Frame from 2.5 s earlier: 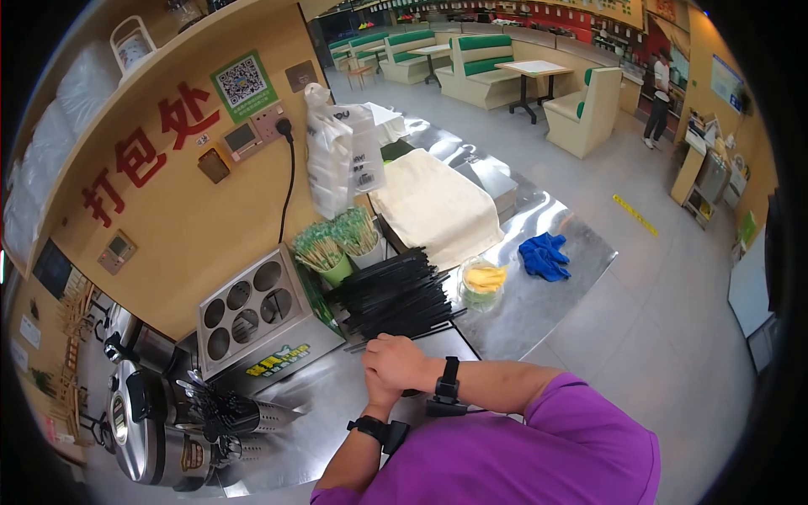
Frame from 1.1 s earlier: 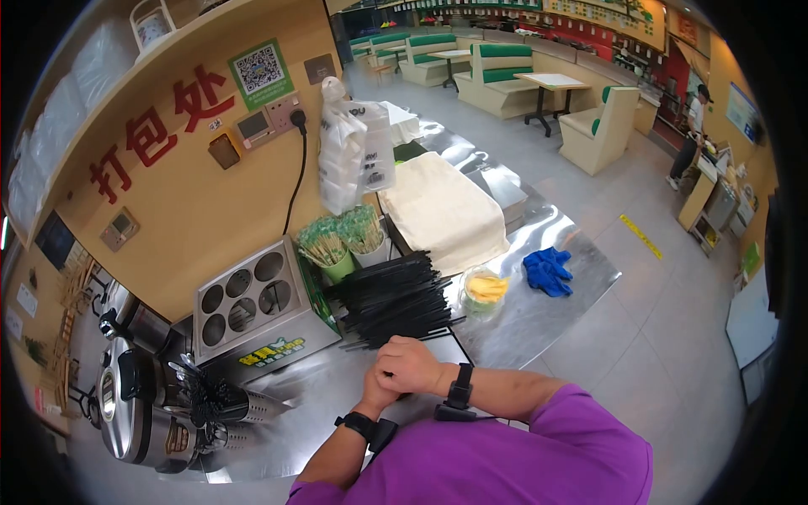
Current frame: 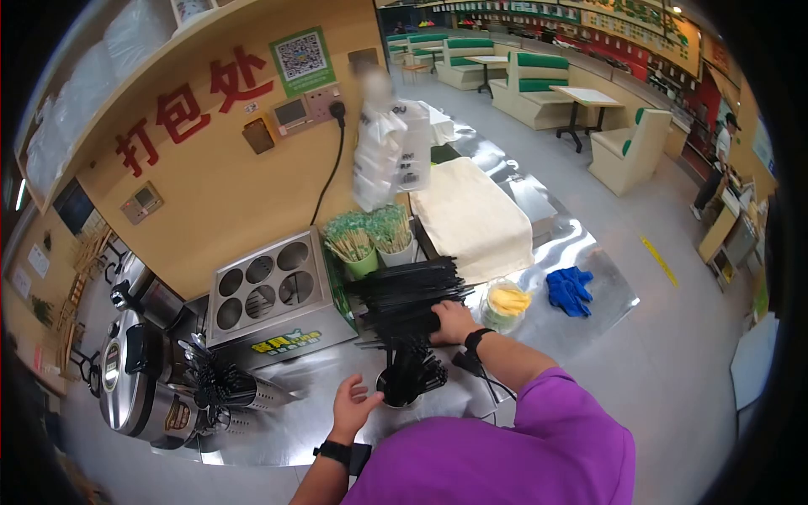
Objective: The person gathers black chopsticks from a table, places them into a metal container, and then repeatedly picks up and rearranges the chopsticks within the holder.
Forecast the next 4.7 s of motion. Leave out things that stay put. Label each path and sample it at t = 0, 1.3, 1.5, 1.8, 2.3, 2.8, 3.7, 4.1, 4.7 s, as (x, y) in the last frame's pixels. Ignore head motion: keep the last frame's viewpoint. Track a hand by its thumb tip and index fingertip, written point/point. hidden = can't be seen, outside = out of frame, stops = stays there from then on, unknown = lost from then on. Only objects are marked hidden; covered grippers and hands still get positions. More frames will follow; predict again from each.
handful of black chopsticks: hidden hidden (407, 329) (401, 307) (396, 341) (404, 382) (389, 387) (345, 380) (359, 399)
left hand: (380, 395)/(361, 378) (357, 431)/(352, 430) (357, 431)/(352, 429) (351, 426)/(346, 422) (296, 357)/(302, 334) (388, 350)/(384, 330) (401, 390)/(396, 370) (342, 366)/(327, 353) (357, 385)/(341, 351)
right hand: (434, 338)/(436, 307) (439, 330)/(436, 323) (440, 332)/(436, 324) (435, 315)/(435, 306) (442, 341)/(437, 325) (430, 422)/(427, 410) (396, 429)/(397, 422) (400, 437)/(387, 417) (418, 438)/(378, 438)

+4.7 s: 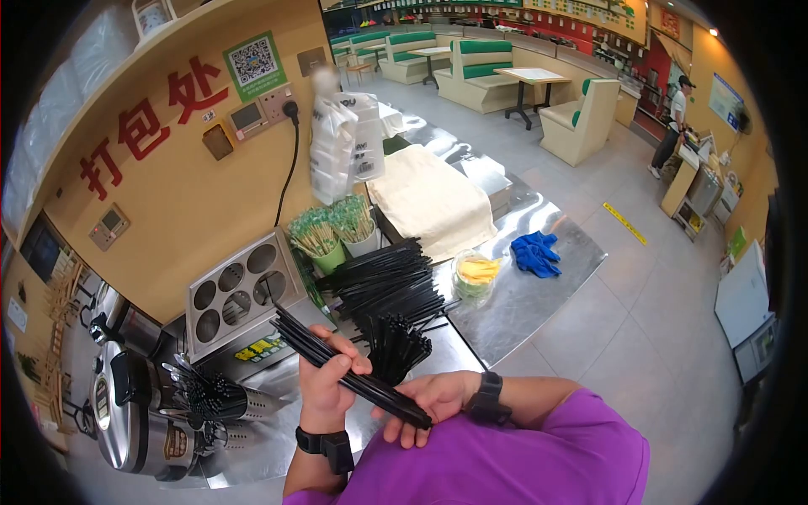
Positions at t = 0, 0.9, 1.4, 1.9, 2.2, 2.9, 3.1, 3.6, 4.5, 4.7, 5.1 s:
handful of black chopsticks: (350, 374) (353, 363) (405, 337) (394, 345) hidden hidden hidden hidden hidden hidden hidden
large bundle of black chopsticks: (395, 348) (395, 348) (395, 348) (395, 348) (380, 364) (398, 340) (387, 347) (370, 372) (374, 354) (382, 349) (391, 357)
round metal chopstick holder: (385, 374) (385, 374) (385, 374) (392, 374) (384, 381) (353, 403) stops
left hand: (345, 358)/(324, 328) (362, 352)/(342, 340) (348, 369)/(327, 354) (407, 381)/(379, 344) (400, 376)/(371, 347) (406, 373)/(378, 321) (409, 379)/(372, 331) (393, 395)/(362, 355) (385, 359)/(369, 339) (390, 359)/(372, 336) (396, 384)/(382, 351)
right hand: (416, 404)/(376, 414) (397, 407)/(405, 389) (454, 351)/(460, 337) (415, 329)/(414, 323) (389, 360)/(378, 346) (401, 379)/(404, 312) (386, 377)/(386, 321) (374, 399)/(360, 348) (373, 370)/(374, 342) (384, 360)/(386, 335) (406, 368)/(393, 339)

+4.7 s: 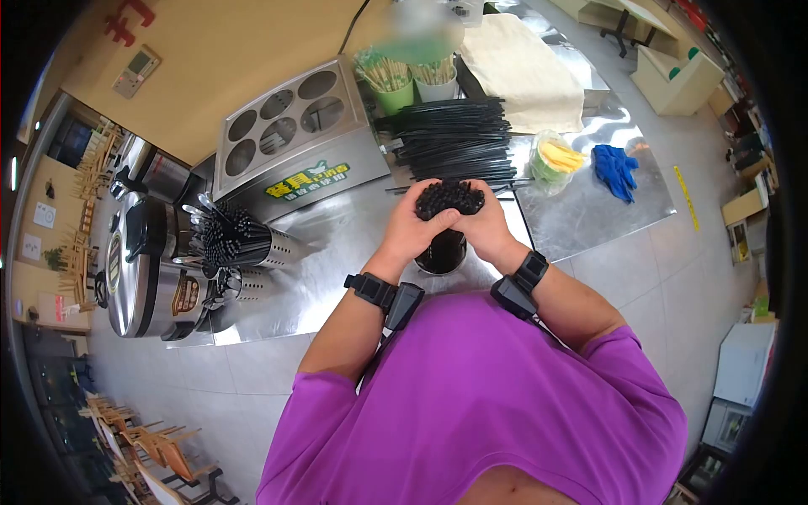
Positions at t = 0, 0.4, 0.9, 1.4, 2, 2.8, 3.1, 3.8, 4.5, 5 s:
large bundle of black chopsticks: (448, 203) (453, 216) (449, 219) (449, 219) (452, 215) (439, 208) (435, 213) (440, 217) (426, 230) (375, 213)
round metal chopstick holder: (441, 256) (441, 256) (447, 254) (448, 257) (445, 259) (445, 259) (445, 259) (445, 259) (414, 261) (378, 245)
left hand: (458, 217)/(441, 184) (451, 250)/(444, 207) (438, 258)/(434, 219) (442, 260)/(435, 219) (458, 259)/(439, 194) (457, 228)/(432, 188) (448, 228)/(424, 193) (448, 239)/(434, 206) (394, 253)/(390, 224) (361, 247)/(345, 235)
right hand: (447, 217)/(455, 188) (468, 233)/(460, 196) (472, 222)/(484, 199) (487, 204)/(493, 187) (476, 216)/(493, 184) (424, 236)/(436, 186) (423, 239)/(434, 193) (433, 254)/(439, 188) (497, 212)/(497, 156) (497, 208)/(495, 177)

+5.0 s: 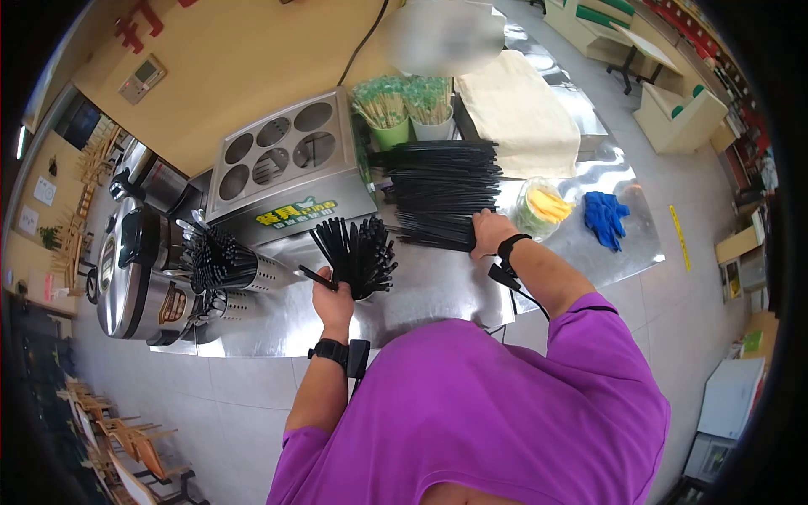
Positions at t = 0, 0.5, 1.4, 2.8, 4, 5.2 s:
handful of black chopsticks: (439, 235) (442, 241) (435, 223) (435, 251) (481, 273) (299, 273)
left hand: (342, 283)/(327, 270) (341, 270)/(325, 266) (403, 324)/(404, 304) (460, 284)/(453, 255) (473, 331)/(472, 306) (274, 279)/(273, 277)
right hand: (478, 255)/(480, 224) (477, 260)/(479, 246) (472, 256)/(477, 241) (495, 234)/(462, 228) (504, 201)/(505, 214) (392, 269)/(391, 248)

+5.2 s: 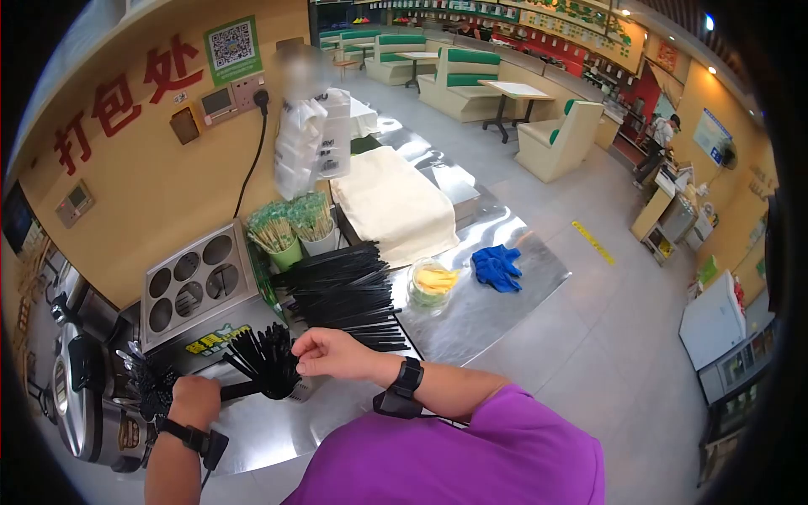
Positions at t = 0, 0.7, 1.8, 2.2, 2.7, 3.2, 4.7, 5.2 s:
large bundle of black chopsticks: (269, 360) (269, 360) (263, 351) (267, 355) (278, 367) (278, 369) (278, 345) (295, 372)
handful of black chopsticks: (232, 391) (263, 346) hidden hidden hidden hidden hidden hidden
left hand: (212, 397)/(211, 397) (260, 372)/(260, 353) (280, 388)/(252, 342) (284, 372)/(262, 337) (307, 380)/(267, 352) (301, 389)/(256, 351) (309, 376)/(277, 327) (319, 387)/(291, 353)
right hand: (299, 370)/(296, 354) (320, 387)/(318, 348) (270, 379)/(271, 317) (261, 389)/(257, 331) (279, 393)/(272, 349) (294, 401)/(271, 337) (274, 363)/(269, 328) (295, 396)/(272, 350)

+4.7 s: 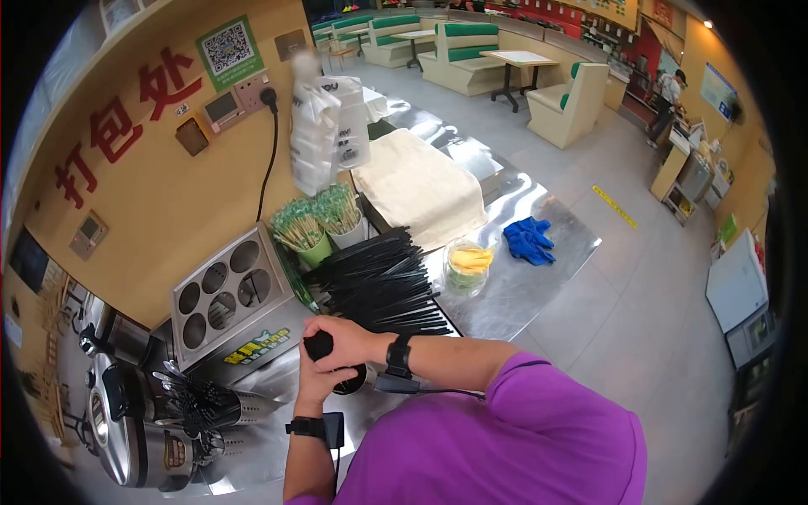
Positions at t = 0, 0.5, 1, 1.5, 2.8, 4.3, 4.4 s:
large bundle of black chopsticks: (321, 346) (343, 371) (339, 375) (328, 389) (340, 358) stops
left hand: (356, 375)/(317, 328) (367, 383)/(334, 353) (364, 389)/(340, 365) (359, 384)/(337, 362) (347, 391)/(308, 370) (354, 426)/(344, 424) (352, 425)/(345, 425)
right hand: (319, 366)/(310, 331) (346, 397)/(317, 354) (340, 399)/(318, 365) (335, 405)/(310, 379) (407, 338)/(392, 289) (402, 330)/(395, 315) (401, 328)/(395, 317)

